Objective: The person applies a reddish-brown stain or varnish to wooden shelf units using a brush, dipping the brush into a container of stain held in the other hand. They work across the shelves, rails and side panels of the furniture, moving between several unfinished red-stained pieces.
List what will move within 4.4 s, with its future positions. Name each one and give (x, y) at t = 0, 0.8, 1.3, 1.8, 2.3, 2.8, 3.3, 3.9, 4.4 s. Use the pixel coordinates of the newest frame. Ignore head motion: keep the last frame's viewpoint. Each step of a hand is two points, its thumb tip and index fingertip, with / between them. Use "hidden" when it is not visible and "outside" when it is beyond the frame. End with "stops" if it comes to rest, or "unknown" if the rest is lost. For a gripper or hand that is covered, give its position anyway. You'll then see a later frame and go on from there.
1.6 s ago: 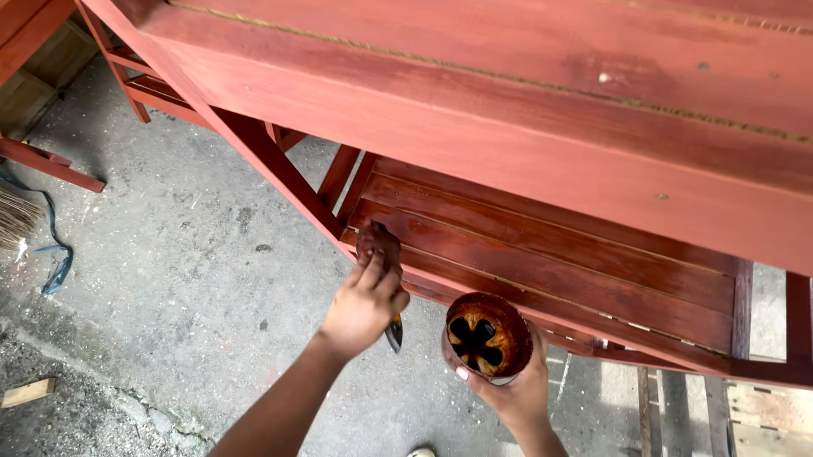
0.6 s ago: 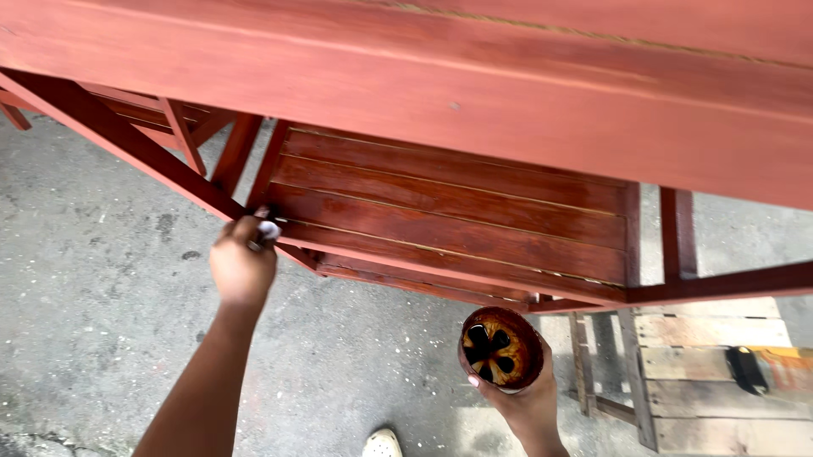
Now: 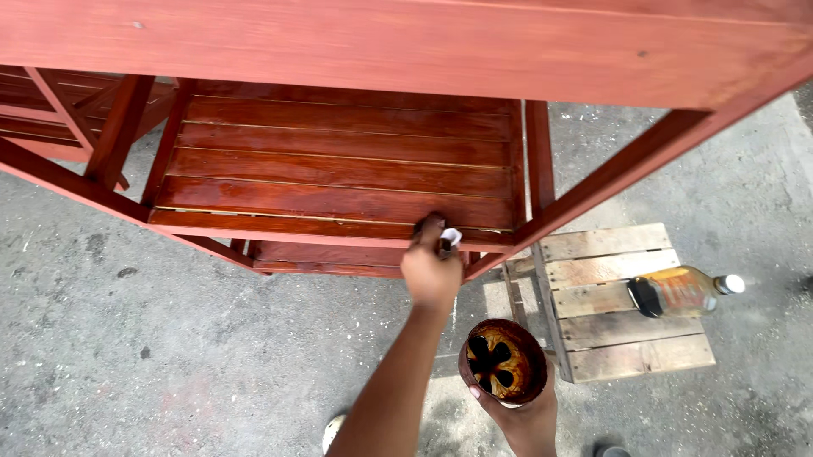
cloth-wrapped brush with orange and black handle: (440, 235) (426, 203) (447, 222) (209, 211) (299, 195) (494, 189) (393, 174) (151, 151) (417, 150)
cut plastic bottle cup of stain: (503, 363) (515, 363) (500, 343) (456, 317) (441, 322) (508, 339) (488, 310) (488, 278) (518, 286)
left hand: (447, 242)/(441, 224) (447, 200)/(429, 201) (456, 224)/(442, 211) (219, 215)/(206, 207) (302, 203)/(300, 189) (505, 197)/(495, 191) (402, 175)/(392, 168) (164, 162)/(147, 148) (420, 149)/(415, 135)
right hand: (476, 387)/(521, 347) (486, 383)/(533, 348) (470, 361)/(519, 334) (426, 341)/(468, 305) (413, 346)/(456, 306) (477, 359)/(521, 329) (460, 333)/(506, 295) (454, 303)/(503, 267) (481, 310)/(530, 274)

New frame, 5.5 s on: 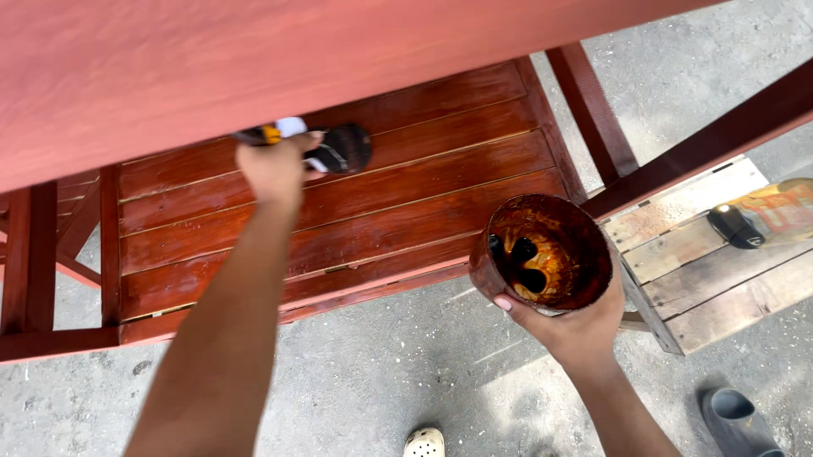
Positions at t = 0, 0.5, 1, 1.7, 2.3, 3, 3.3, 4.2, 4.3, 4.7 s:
cloth-wrapped brush with orange and black handle: (309, 142) (124, 193) (614, 360) (658, 367) (355, 169) (317, 113) hidden hidden hidden hidden
cut plastic bottle cup of stain: (542, 256) (534, 250) (597, 316) (617, 325) (559, 235) (532, 196) (539, 192) (554, 233) (546, 228) (448, 202)
left hand: (312, 134)/(298, 128) (149, 182)/(112, 174) (581, 368)/(618, 360) (641, 388)/(655, 360) (340, 168)/(339, 161) (294, 79)/(279, 71) (111, 134)/(92, 122) (465, 33)/(459, 15) (423, 36)/(416, 17) (185, 105)/(168, 89)
right hand: (501, 299)/(564, 231) (491, 293)/(571, 215) (529, 356)/(591, 273) (562, 379)/(622, 290) (524, 277)/(575, 209) (495, 237)/(555, 175) (500, 232)/(558, 175) (516, 269)/(582, 206) (506, 265)/(565, 204) (420, 239)/(461, 180)

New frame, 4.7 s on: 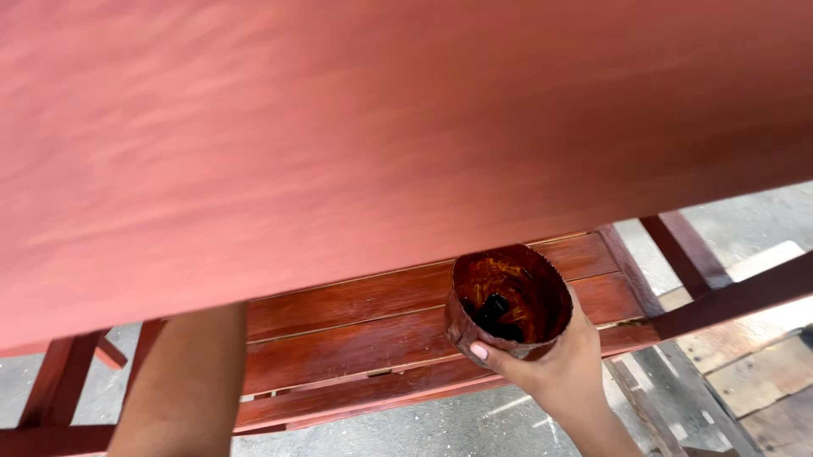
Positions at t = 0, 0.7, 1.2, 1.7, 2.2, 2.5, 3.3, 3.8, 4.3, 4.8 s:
cut plastic bottle cup of stain: (508, 305) (575, 325) (618, 347) (646, 353) (534, 332) (474, 345) (648, 404) (677, 401) (651, 391) (518, 388)
left hand: (251, 198)/(239, 185) (261, 179)/(248, 165) (513, 134)/(503, 118) (506, 170)/(496, 150) (292, 206)/(279, 187) (168, 242)/(151, 231) (431, 177)/(417, 168) (554, 162)/(536, 144) (495, 222)/(481, 197) (175, 265)/(149, 254)
right hand: (478, 345)/(520, 282) (540, 374)/(591, 297) (591, 398)/(630, 305) (607, 403)/(661, 327) (504, 389)/(543, 317) (444, 401)/(484, 318) outside/(661, 373) outside/(689, 379) (611, 448)/(667, 373) (490, 454)/(540, 354)

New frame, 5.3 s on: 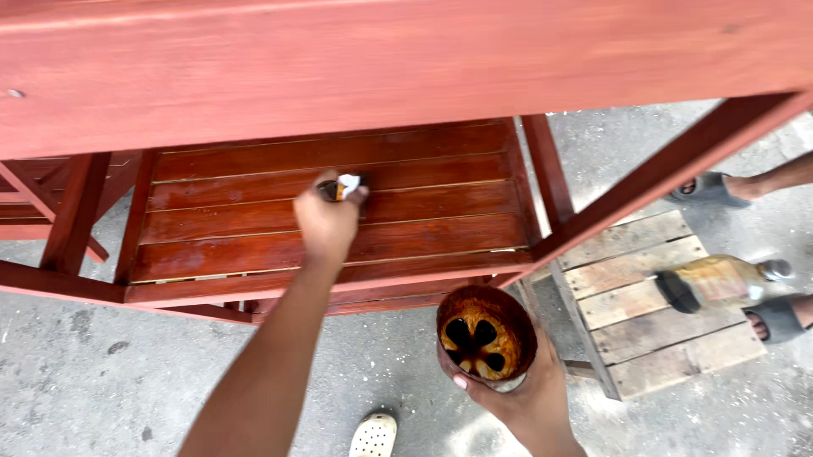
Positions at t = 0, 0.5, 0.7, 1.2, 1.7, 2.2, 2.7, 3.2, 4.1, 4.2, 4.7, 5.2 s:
cloth-wrapped brush with orange and black handle: (346, 188) (449, 294) (434, 338) outside hidden hidden hidden (589, 336) (526, 123) (514, 90) outside outside
cut plastic bottle cup of stain: (485, 335) (605, 429) (635, 446) outside outside outside outside (613, 413) (519, 220) (516, 187) outside outside
red three-tier wooden shelf unit: (330, 197) (330, 197) (330, 197) (330, 197) (330, 197) (330, 197) (330, 197) (330, 197) (259, 150) (259, 131) (265, 25) outside
left hand: (362, 190)/(347, 194) (447, 288)/(429, 279) (412, 333)/(418, 329) outside/(516, 426) unknown
right hand: (463, 379)/(507, 318) (583, 454)/(608, 376) outside/(635, 380) outside/(659, 403) outside outside outside/(700, 328) outside/(693, 327) (436, 291)/(587, 160) (431, 256)/(588, 114) outside outside

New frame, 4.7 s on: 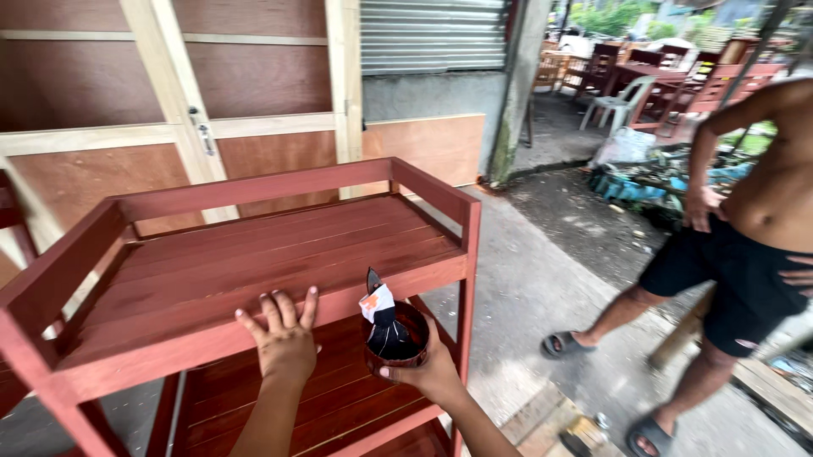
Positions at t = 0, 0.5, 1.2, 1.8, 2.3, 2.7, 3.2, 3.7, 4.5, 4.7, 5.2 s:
cloth-wrapped brush with orange and black handle: (380, 314) (364, 257) (354, 236) (349, 235) (329, 242) (332, 268) (340, 316) (309, 391) outside outside (372, 448)
cut plastic bottle cup of stain: (396, 340) (376, 279) (366, 255) (362, 253) (346, 262) (343, 289) (344, 327) (343, 381) (346, 428) (338, 425) (374, 423)
red three-tier wooden shelf unit: (292, 368) (295, 340) (288, 323) (290, 323) (298, 326) stops
left hand: (318, 348)/(310, 287) (302, 280)/(289, 225) (297, 244)/(274, 202) (299, 237)/(271, 197) (338, 251)/(323, 241) (339, 276)/(333, 260) (337, 334)/(342, 313) (309, 396)/(311, 375) outside/(324, 437) outside/(318, 440) (376, 453)/(374, 437)
right hand: (382, 373)/(405, 310) (366, 301)/(382, 264) (358, 274)/(372, 237) (351, 269)/(368, 235) (338, 280)/(346, 249) (336, 309)/(343, 266) (334, 353)/(341, 303) (333, 423)/(341, 355) outside/(342, 395) outside/(337, 393) outside/(378, 407)

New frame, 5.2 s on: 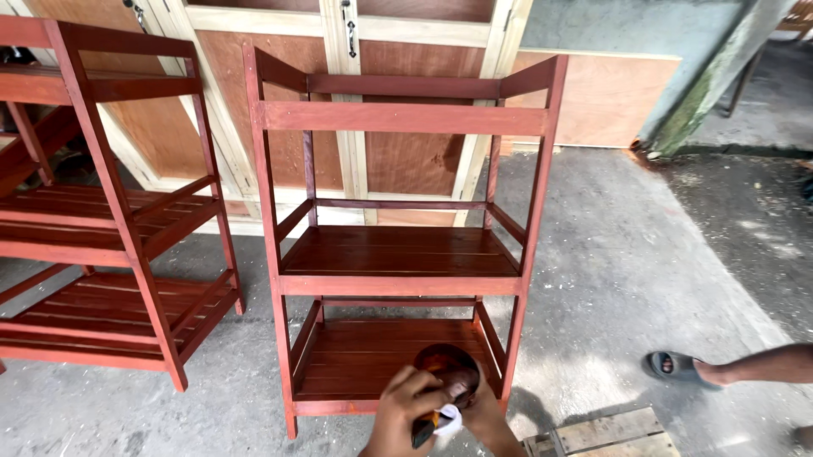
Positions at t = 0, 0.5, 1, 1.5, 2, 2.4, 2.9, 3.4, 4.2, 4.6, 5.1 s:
cloth-wrapped brush with orange and black handle: (442, 409) (413, 359) (369, 349) (372, 323) (263, 332) (360, 319) (303, 319) (412, 317) (532, 343) (592, 392) (594, 403)
cut plastic bottle cup of stain: (447, 376) (459, 349) (462, 360) (451, 354) (416, 352) (438, 361) (448, 365) (524, 382) (577, 384) (579, 382) (580, 395)
left hand: (444, 415)/(448, 401) (418, 364)/(408, 354) (375, 353)/(365, 355) (380, 322)/(370, 316) (271, 325)/(259, 323) (364, 317)/(359, 314) (313, 318)/(303, 311) (420, 312)/(414, 312) (547, 350)/(537, 343) (584, 394)/(594, 388) (588, 405)/(590, 402)
right hand: (441, 409)/(455, 362) (446, 372)/(465, 330) (448, 377)/(468, 347) (434, 367)/(460, 343) (400, 369)/(427, 340) (419, 373)/(449, 343) (433, 379)/(456, 344) (507, 397)/(534, 366) (562, 404)/(585, 369) (557, 409)/(586, 361) (563, 424)/(589, 375)

